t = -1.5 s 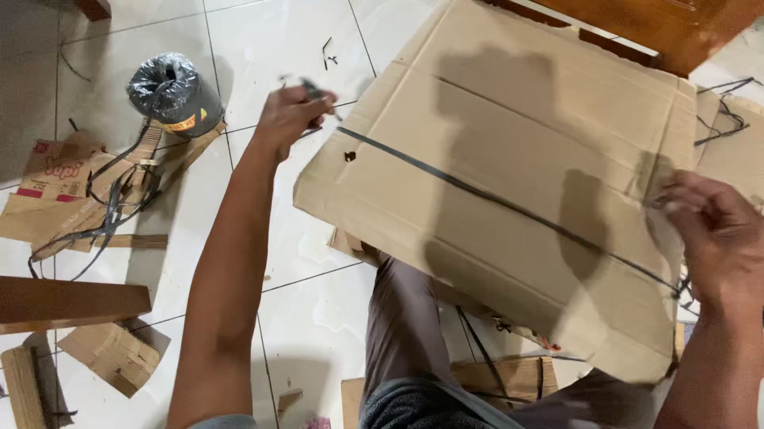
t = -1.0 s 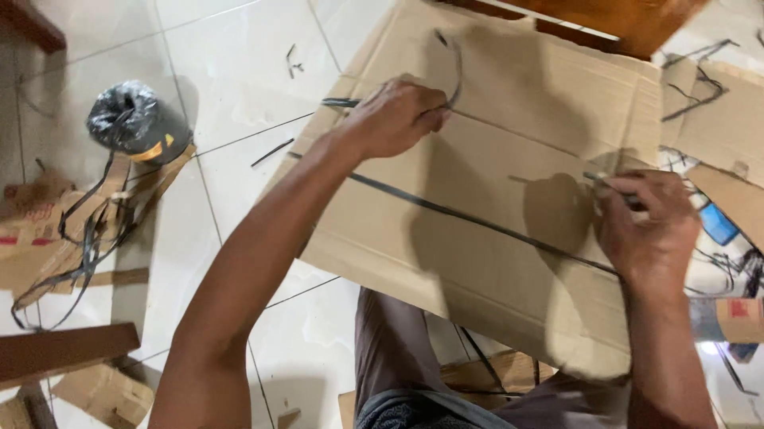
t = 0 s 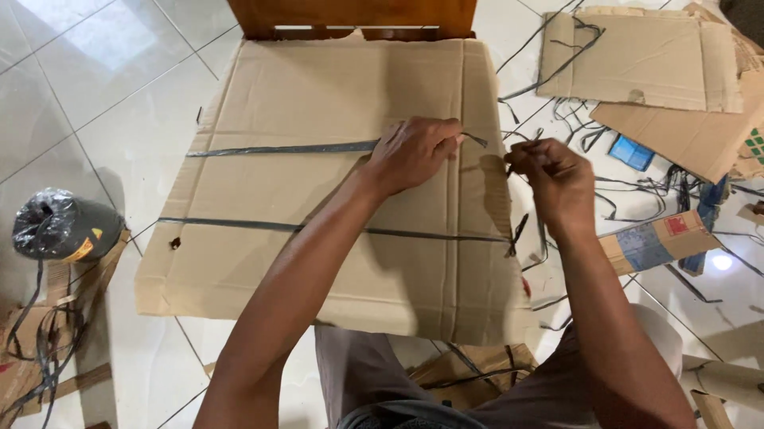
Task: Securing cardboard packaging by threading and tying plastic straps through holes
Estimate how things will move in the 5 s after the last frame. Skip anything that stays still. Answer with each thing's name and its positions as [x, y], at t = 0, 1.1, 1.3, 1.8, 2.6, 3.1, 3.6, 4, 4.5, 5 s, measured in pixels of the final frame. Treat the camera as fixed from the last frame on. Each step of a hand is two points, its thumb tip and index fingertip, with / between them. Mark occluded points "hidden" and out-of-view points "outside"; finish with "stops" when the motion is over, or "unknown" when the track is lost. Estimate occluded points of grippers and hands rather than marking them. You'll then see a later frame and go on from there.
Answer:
left hand: [454, 132]/[442, 150] [470, 140]/[466, 156] [474, 142]/[472, 150] [496, 145]/[494, 150] [499, 144]/[501, 151] [495, 151]/[494, 162] [490, 150]/[494, 154] [470, 151]/[468, 156] [478, 152]/[471, 159] [472, 158]/[468, 155]
right hand: [518, 151]/[517, 158] [509, 167]/[506, 167] [499, 168]/[495, 166] [514, 165]/[512, 164] [530, 161]/[525, 171] [512, 165]/[507, 169] [505, 163]/[502, 166] [507, 164]/[505, 173] [506, 167]/[503, 171] [522, 171]/[518, 176]

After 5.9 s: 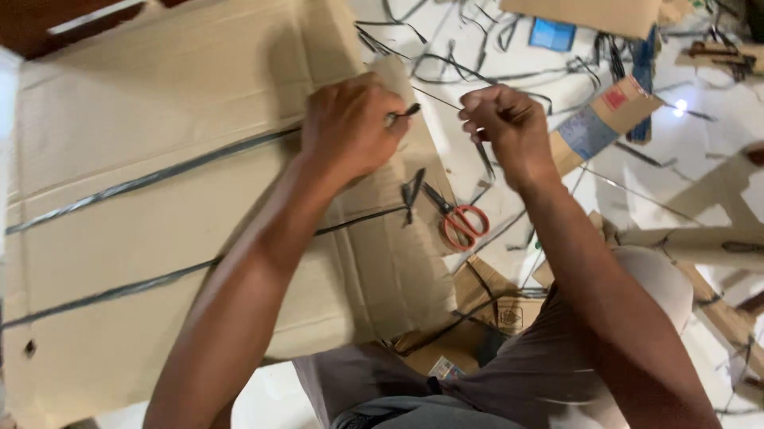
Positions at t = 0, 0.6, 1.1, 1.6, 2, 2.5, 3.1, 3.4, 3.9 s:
long black plastic strap: [209, 157] [265, 127] [266, 119] [236, 133] [211, 154] [190, 174] [179, 178] stops
short black plastic strap piece: hidden [473, 163] [473, 163] [480, 150] [406, 107] [406, 130] [383, 114] [381, 119] [390, 99]
left hand: [401, 117]/[392, 119] [377, 130]/[379, 130] [388, 124]/[390, 122] [400, 108]/[396, 128] [404, 116]/[383, 144] [399, 127]/[384, 148] [367, 121]/[373, 107] [379, 123]/[377, 113] [382, 119]/[384, 113]
right hand: [474, 103]/[468, 110] [512, 177]/[512, 175] [498, 177]/[499, 167] [478, 131]/[481, 126] [433, 139]/[422, 117] [417, 136]/[412, 131] [389, 90]/[394, 84] [380, 93]/[384, 88] [396, 92]/[399, 94]

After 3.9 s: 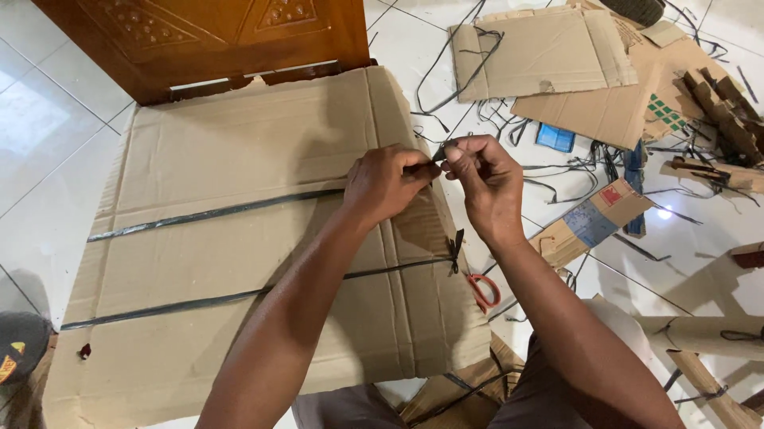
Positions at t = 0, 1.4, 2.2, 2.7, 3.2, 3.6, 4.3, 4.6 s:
short black plastic strap piece: [439, 156] [446, 189] [439, 194] [440, 202] [440, 203] [443, 212] [435, 172] [434, 173]
left hand: [431, 172]/[431, 167] [430, 180]/[428, 175] [427, 167]/[431, 160] [422, 150]/[423, 148] [416, 147]/[413, 144] [427, 161]/[415, 144] [432, 154]/[422, 153] [430, 151]/[420, 152]
right hand: [450, 151]/[451, 153] [459, 165]/[445, 165] [447, 167]/[440, 171] [448, 164]/[438, 164] [445, 172]/[428, 160] [445, 174]/[433, 157] [448, 172]/[438, 156] [454, 174]/[441, 156]

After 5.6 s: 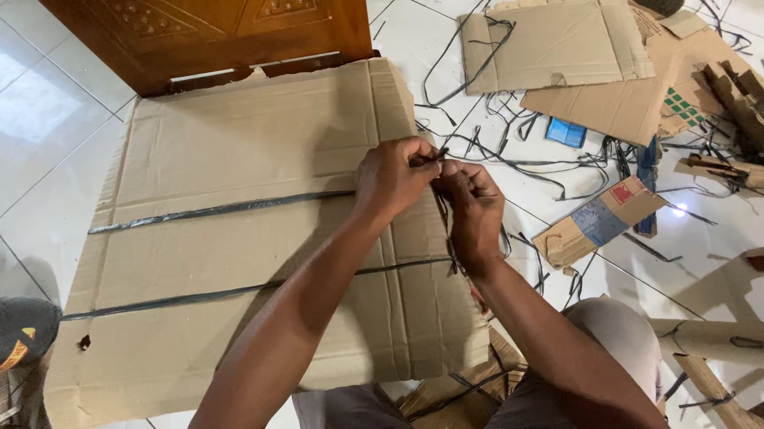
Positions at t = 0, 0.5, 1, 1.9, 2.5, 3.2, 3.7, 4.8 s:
short black plastic strap piece: [441, 203] [439, 206] [438, 216] [440, 212] [432, 200] [437, 215] [439, 212] [435, 179]
left hand: [437, 168]/[433, 164] [432, 158]/[433, 157] [433, 164]/[435, 163] [433, 170]/[432, 167] [432, 171]/[433, 168] [427, 160]/[431, 160] [431, 160]/[434, 160] [433, 130]/[439, 101]
right hand: [447, 164]/[441, 166] [445, 169]/[446, 170] [454, 168]/[447, 176] [451, 176]/[445, 170] [455, 177]/[448, 174] [447, 173]/[442, 177] [450, 188]/[446, 186] [476, 177]/[452, 144]

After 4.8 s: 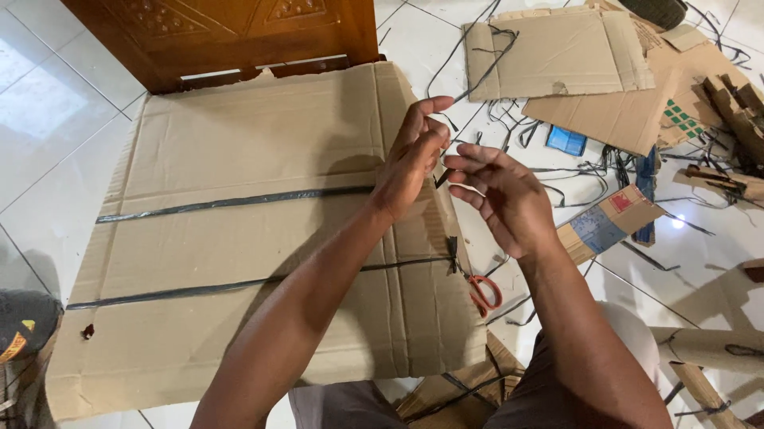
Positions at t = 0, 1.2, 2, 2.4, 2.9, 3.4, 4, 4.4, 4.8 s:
left hand: [442, 130]/[448, 102] [432, 159]/[430, 166] [436, 157]/[439, 160] [438, 167]/[442, 157] [428, 169]/[441, 131] [433, 181]/[448, 148] [447, 172]/[442, 178] [429, 159]/[421, 170] [433, 148]/[436, 157]
right hand: [483, 177]/[460, 145] [467, 157]/[455, 172] [460, 170]/[458, 170] [458, 163]/[451, 157] [453, 172]/[446, 180] [458, 169]/[449, 177] [463, 165]/[457, 163] [445, 183]/[449, 174] [459, 188]/[457, 202]

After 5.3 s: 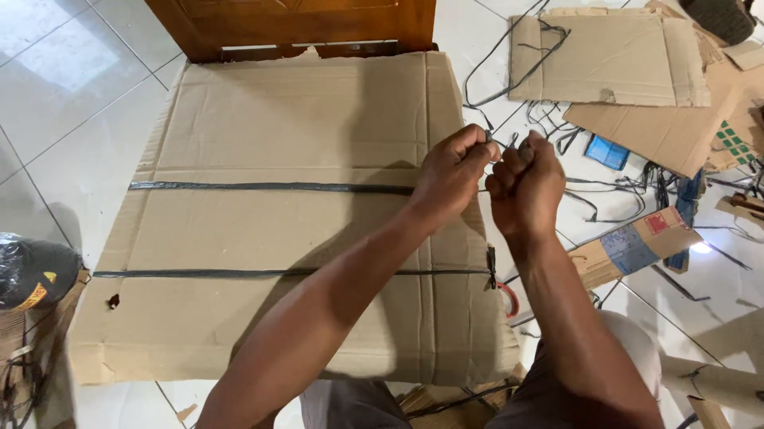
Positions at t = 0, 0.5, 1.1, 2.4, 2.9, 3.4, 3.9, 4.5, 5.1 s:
short black plastic strap piece: [499, 147] [497, 142] [507, 149] [476, 170] [476, 176] [475, 179] stops
left hand: [488, 147]/[496, 158] [479, 144]/[488, 149] [506, 146]/[503, 142] [468, 177]/[463, 153] [467, 182]/[478, 151] [464, 182]/[479, 137] [464, 181]/[468, 176] [464, 172]/[454, 178] [461, 164]/[456, 164]
right hand: [537, 135]/[534, 162] [505, 147]/[510, 171] [500, 147]/[494, 174] [479, 187]/[482, 183] [479, 192]/[478, 194] [484, 187]/[481, 179] [487, 182]/[477, 185] [485, 176]/[482, 182] [481, 194]/[475, 201]

